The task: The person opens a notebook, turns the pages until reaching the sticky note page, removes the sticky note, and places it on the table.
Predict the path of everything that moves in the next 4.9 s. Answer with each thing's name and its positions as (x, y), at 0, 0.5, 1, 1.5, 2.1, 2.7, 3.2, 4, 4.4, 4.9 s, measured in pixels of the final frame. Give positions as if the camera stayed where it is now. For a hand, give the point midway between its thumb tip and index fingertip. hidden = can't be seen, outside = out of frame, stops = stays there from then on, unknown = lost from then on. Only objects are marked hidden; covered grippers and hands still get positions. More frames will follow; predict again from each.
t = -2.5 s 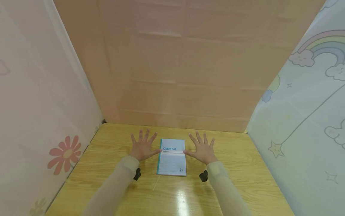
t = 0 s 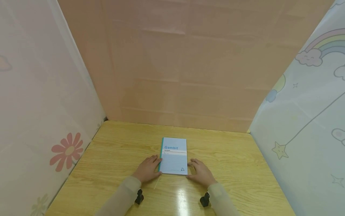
left hand: (164, 168) (164, 167) (178, 163) (189, 171) (188, 174) (188, 174) (189, 176) (189, 173) (188, 169) (183, 165)

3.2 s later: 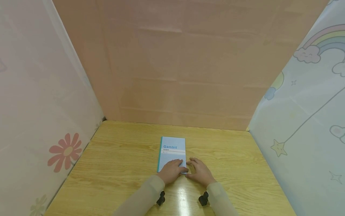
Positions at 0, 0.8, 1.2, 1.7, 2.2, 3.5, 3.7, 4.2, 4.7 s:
light blue notebook: (172, 154) (172, 154) (173, 153) (173, 152) (173, 153) (164, 153) (162, 153) (159, 153) (159, 153)
left hand: (188, 174) (188, 172) (187, 168) (182, 164) (173, 160) (146, 158) (142, 159) (134, 163) (132, 166)

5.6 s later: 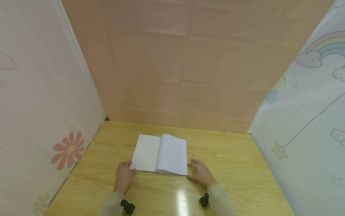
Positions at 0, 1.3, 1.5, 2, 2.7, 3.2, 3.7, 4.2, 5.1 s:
left hand: (134, 168) (136, 150) (145, 145) (172, 146) (182, 166) (181, 173) (181, 173) (179, 170) (177, 170)

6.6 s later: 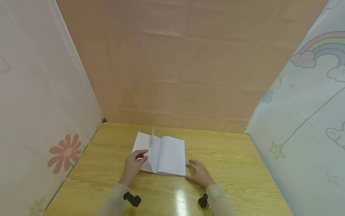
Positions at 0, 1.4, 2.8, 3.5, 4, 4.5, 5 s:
left hand: (150, 156) (131, 166) (131, 169) (149, 153) (170, 154) (181, 166) (181, 173)

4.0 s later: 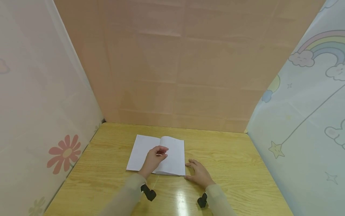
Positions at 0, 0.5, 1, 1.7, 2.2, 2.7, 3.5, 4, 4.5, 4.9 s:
left hand: (169, 154) (181, 166) (180, 173) (180, 175) (180, 170) (179, 172) (177, 165) (171, 160) (162, 155) (153, 155)

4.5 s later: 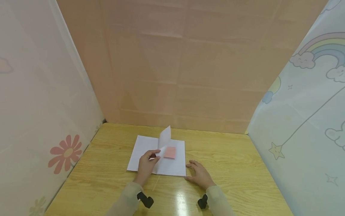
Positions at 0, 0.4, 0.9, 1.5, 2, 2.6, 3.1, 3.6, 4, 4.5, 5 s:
left hand: (162, 156) (153, 155) (142, 158) (133, 164) (131, 168) stops

